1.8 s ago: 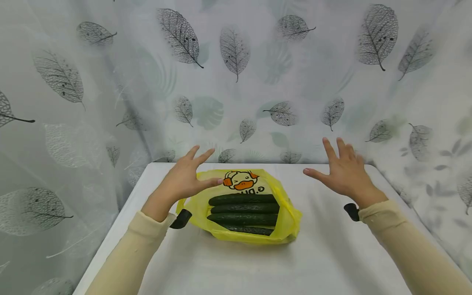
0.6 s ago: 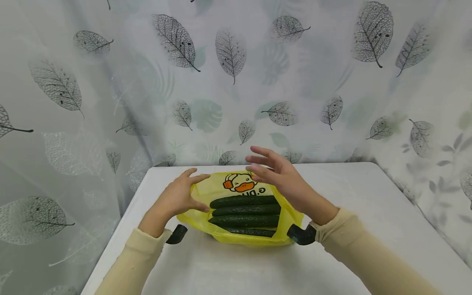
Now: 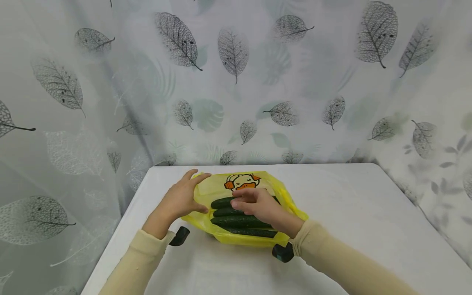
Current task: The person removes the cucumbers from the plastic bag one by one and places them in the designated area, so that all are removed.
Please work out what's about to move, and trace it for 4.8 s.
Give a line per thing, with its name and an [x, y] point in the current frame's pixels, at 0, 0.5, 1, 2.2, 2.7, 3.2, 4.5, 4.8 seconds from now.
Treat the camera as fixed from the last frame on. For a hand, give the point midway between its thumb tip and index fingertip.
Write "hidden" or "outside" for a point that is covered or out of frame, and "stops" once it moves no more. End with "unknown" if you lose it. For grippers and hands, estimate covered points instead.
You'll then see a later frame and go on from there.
dark green cucumber: [246, 222] [246, 222] [246, 222] [246, 222] [246, 222] [248, 214] [237, 204] [245, 179]
left hand: [211, 193] [210, 194] [210, 194] [207, 200] [207, 202] [205, 202] [202, 200] [202, 199]
right hand: [234, 200] [239, 220] [243, 229] [246, 237] [249, 234] [252, 225] [240, 204] [247, 184]

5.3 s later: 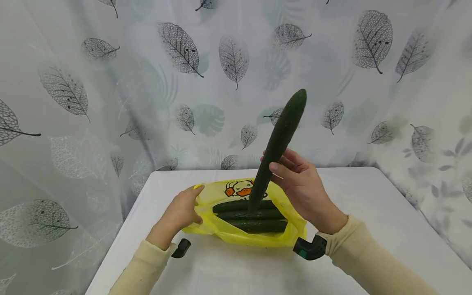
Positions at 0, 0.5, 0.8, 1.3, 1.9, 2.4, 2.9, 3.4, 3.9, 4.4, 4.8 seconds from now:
dark green cucumber: [277, 149] [300, 132] [292, 145] [307, 164] [334, 185] [347, 194] [354, 199] stops
right hand: [273, 155] [295, 141] [296, 150] [311, 167] [334, 187] [346, 196] [351, 200] [349, 202] [349, 203] [343, 202] [315, 187]

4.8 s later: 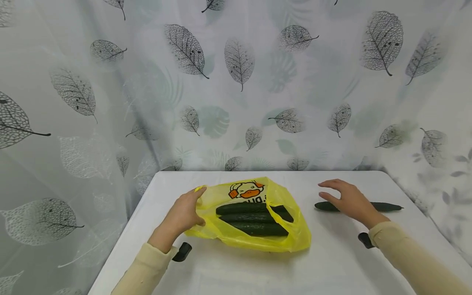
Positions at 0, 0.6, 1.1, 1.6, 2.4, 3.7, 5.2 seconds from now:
right hand: [321, 191] [269, 187] [252, 181] [244, 181] [241, 211] [249, 229] [252, 229]

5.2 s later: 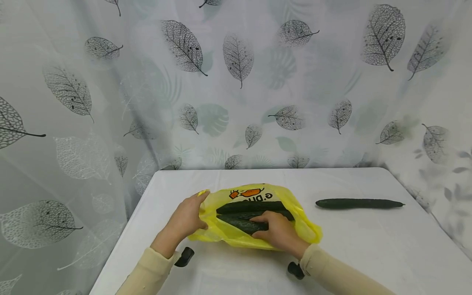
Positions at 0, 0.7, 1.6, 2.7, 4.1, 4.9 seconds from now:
dark green cucumber: [254, 227] [250, 215] [262, 174] [307, 157] [356, 213] [362, 220]
right hand: [253, 228] [252, 217] [266, 184] [311, 162] [349, 215] [355, 222]

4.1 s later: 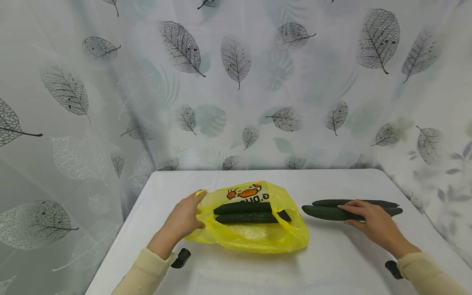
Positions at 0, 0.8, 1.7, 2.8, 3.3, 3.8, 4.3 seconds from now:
dark green cucumber: [352, 213] [357, 220] [358, 222] [362, 224] stops
right hand: [345, 216] [351, 222] [349, 218] [276, 217] [248, 200] [243, 177] [235, 191]

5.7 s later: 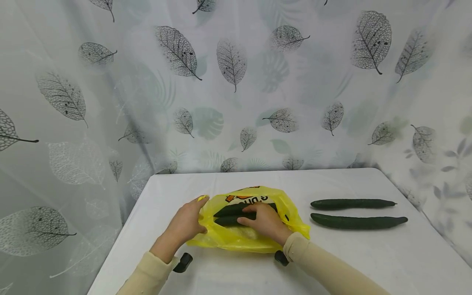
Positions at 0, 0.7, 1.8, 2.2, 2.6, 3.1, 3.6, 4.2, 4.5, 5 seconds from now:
dark green cucumber: [251, 220] [250, 223] [247, 216] [241, 207] [244, 197] [266, 169] [297, 153] [311, 167] [316, 185] [333, 207]
right hand: [242, 215] [245, 224] [246, 216] [243, 209] [246, 197] [267, 169] [295, 153] [313, 170] [317, 187] [332, 209]

